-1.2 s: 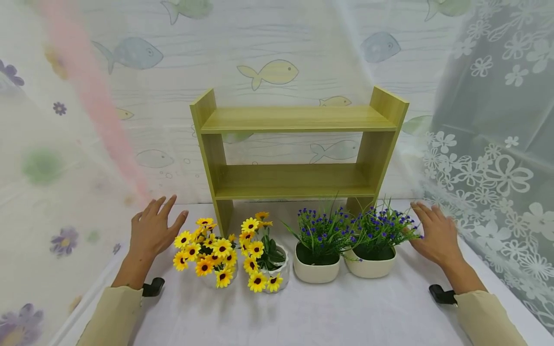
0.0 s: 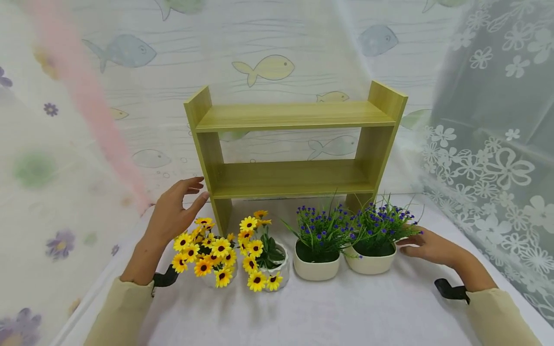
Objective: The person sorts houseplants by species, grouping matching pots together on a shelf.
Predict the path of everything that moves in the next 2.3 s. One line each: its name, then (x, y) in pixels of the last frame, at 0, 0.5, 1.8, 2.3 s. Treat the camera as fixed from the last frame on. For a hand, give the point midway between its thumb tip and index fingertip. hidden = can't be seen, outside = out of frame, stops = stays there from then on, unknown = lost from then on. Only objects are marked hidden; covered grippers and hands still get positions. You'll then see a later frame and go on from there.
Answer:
purple flowers in cream oval pot: (373, 243) (372, 244) (393, 175) (344, 119)
right hand: (393, 241) (384, 249) (398, 181) (345, 127)

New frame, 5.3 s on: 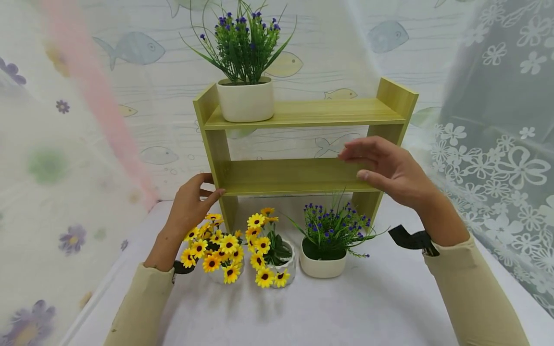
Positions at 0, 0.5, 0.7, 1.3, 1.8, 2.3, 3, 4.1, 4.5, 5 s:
purple flowers in cream oval pot: (325, 246) (325, 246) (325, 246) (325, 246) (325, 246) (324, 246) (332, 229) (348, 144) (352, 97) (357, 72)
right hand: (350, 161) (374, 193) (369, 201) (346, 241) (333, 250) (328, 254) (332, 234) (348, 153) (352, 110) (356, 89)

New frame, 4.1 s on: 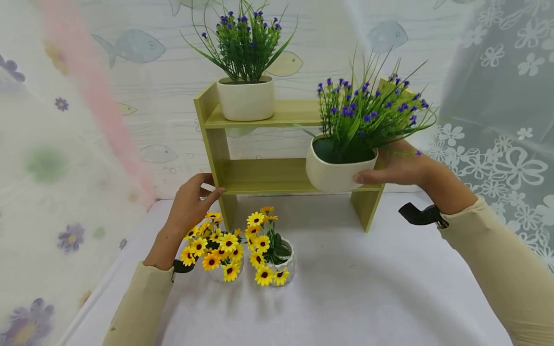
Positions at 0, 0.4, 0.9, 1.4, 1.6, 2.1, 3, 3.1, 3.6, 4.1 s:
purple flowers in cream oval pot: (348, 144) (353, 97) (357, 72) (345, 76) stops
right hand: (348, 153) (352, 110) (357, 89) (347, 90) (348, 87) (352, 88) (381, 99) (381, 110) (337, 174) (293, 229)

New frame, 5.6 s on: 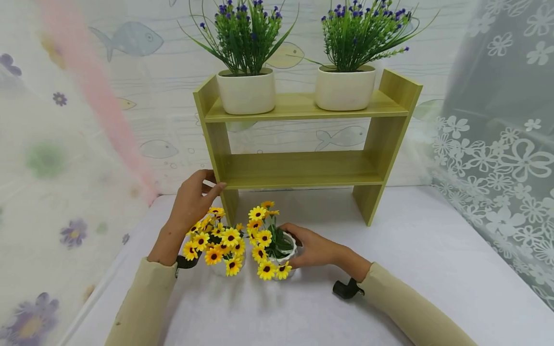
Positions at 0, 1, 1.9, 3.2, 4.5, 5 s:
yellow daisies in white ribbed pot: (274, 246) (273, 235) (266, 185) (259, 156) stops
right hand: (276, 249) (274, 235) (270, 187) (263, 154) (277, 177) (262, 217)

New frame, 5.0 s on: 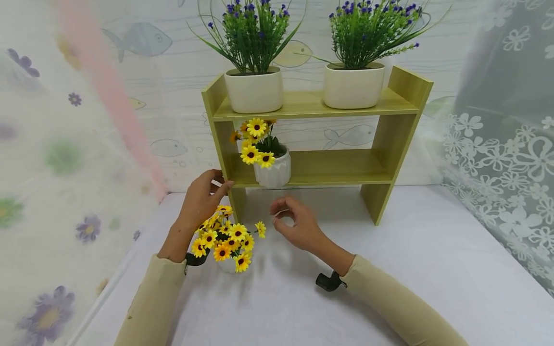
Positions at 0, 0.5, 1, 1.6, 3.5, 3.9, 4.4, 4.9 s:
yellow daisies in white ribbed pot: (227, 240) (227, 240) (226, 241) (230, 244) (318, 178) (334, 158) (337, 151) (336, 149)
right hand: (269, 215) (238, 244) (229, 242) (232, 244) (326, 180) (332, 159) (332, 152) (335, 151)

